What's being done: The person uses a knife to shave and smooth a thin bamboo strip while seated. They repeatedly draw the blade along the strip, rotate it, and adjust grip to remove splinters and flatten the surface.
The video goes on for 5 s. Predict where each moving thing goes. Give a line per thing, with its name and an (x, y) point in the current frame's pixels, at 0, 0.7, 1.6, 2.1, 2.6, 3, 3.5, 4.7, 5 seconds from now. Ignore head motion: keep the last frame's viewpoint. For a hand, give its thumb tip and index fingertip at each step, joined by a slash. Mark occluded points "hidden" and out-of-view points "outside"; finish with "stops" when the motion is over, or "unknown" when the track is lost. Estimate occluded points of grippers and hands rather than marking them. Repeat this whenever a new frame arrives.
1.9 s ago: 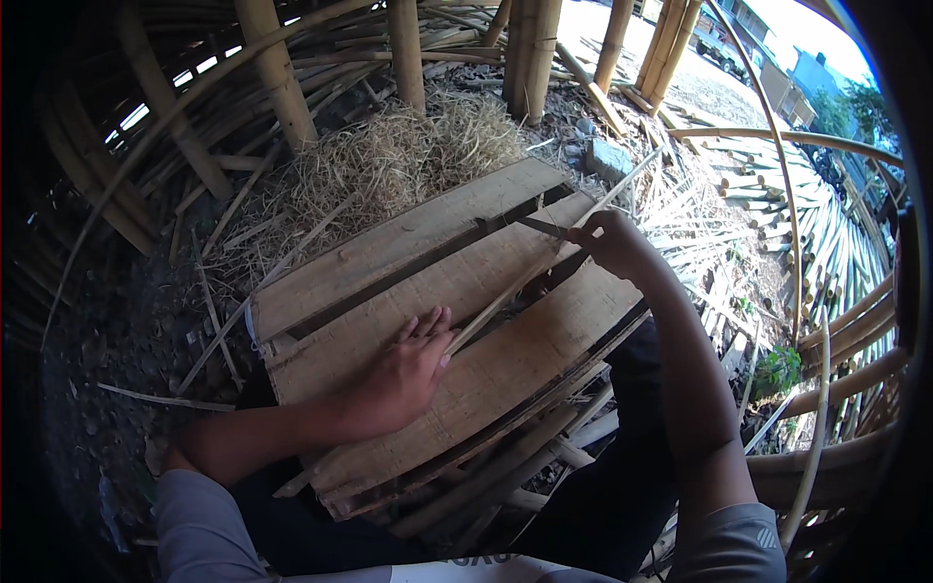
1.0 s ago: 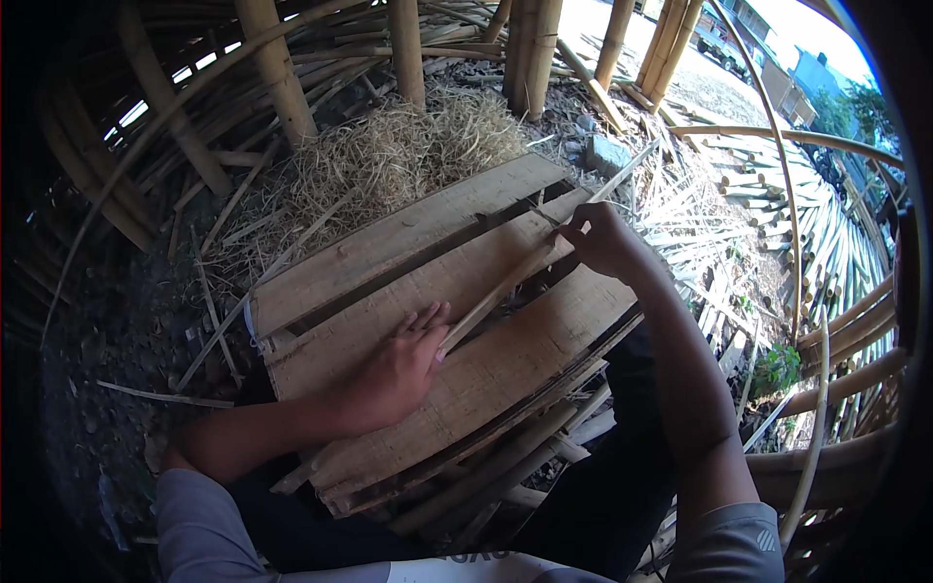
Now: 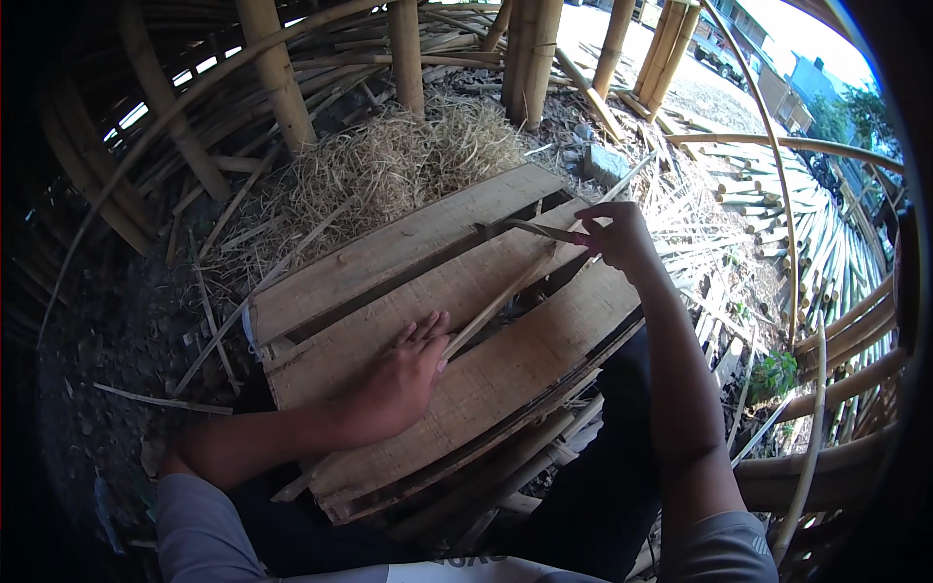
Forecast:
knife with pink handle: (560, 235) (554, 239) (562, 242) (561, 241) (541, 244) (563, 244) (533, 225) (591, 157) (549, 239)
right hand: (577, 227)/(575, 224) (559, 243)/(572, 251) (576, 242)/(575, 244) (568, 243)/(574, 247) (557, 241)/(556, 249) (575, 246)/(581, 248) (539, 244)/(554, 243) (573, 178)/(572, 198) (558, 235)/(567, 243)

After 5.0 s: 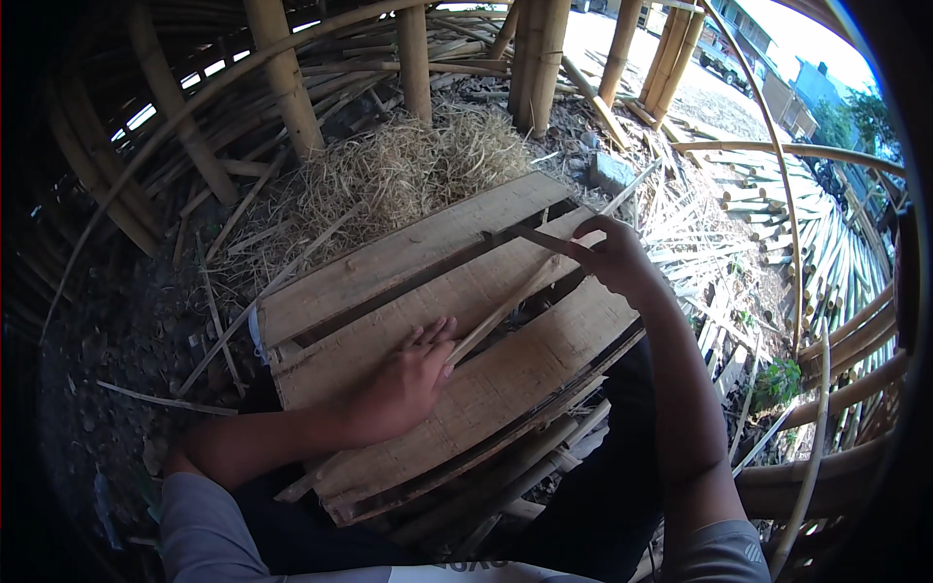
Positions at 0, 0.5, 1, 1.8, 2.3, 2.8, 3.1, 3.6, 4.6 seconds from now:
knife with pink handle: (561, 246) (565, 248) (570, 250) (560, 252) (546, 263) (559, 246) (547, 264) (542, 237) (569, 229)
thin bamboo strip: (494, 319) (495, 317) (500, 315) (503, 319) (500, 321) (501, 311) (515, 304) (476, 288) (482, 286)
left hand: (447, 367)/(450, 328) (452, 368)/(454, 331) (451, 367)/(451, 333) (452, 368)/(454, 337) (451, 366)/(454, 332) (451, 355)/(456, 332) (463, 345)/(472, 321) (417, 328)/(404, 308) (433, 319)/(433, 301)
right hand: (571, 243)/(579, 251) (582, 244)/(590, 255) (580, 242)/(591, 256) (561, 254)/(586, 282) (558, 260)/(578, 288) (565, 254)/(581, 267) (559, 278)/(564, 264) (551, 255)/(558, 244) (568, 236)/(575, 241)

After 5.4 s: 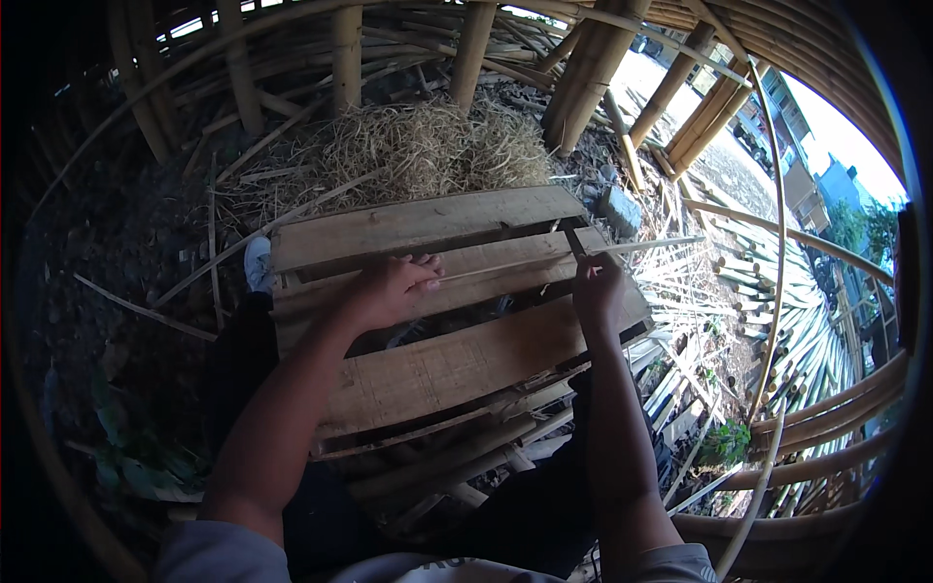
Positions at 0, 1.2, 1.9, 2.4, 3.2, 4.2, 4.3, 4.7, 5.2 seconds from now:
knife with pink handle: (577, 249) (574, 246) (583, 247) (554, 241) (507, 256) (525, 252) (547, 244) (533, 244) (549, 243)
thin bamboo strip: (488, 270) (484, 268) (483, 269) (473, 272) (473, 271) (471, 272) (478, 271) (470, 267) (468, 267)
right hand: (583, 253)/(586, 260) (585, 248)/(590, 258) (576, 244)/(582, 257) (558, 244)/(564, 257) (528, 255)/(537, 264) (542, 253)/(550, 266) (550, 246)/(557, 260) (549, 246)/(554, 259) (554, 244)/(562, 260)

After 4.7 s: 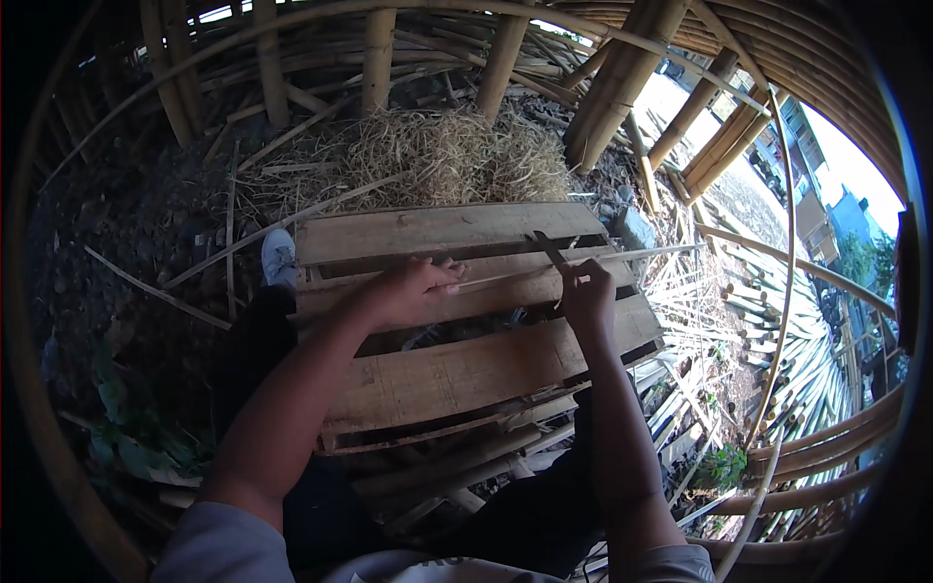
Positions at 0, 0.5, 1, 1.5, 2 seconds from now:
knife with pink handle: (557, 259) (572, 260) (552, 259) (537, 263) (552, 262)

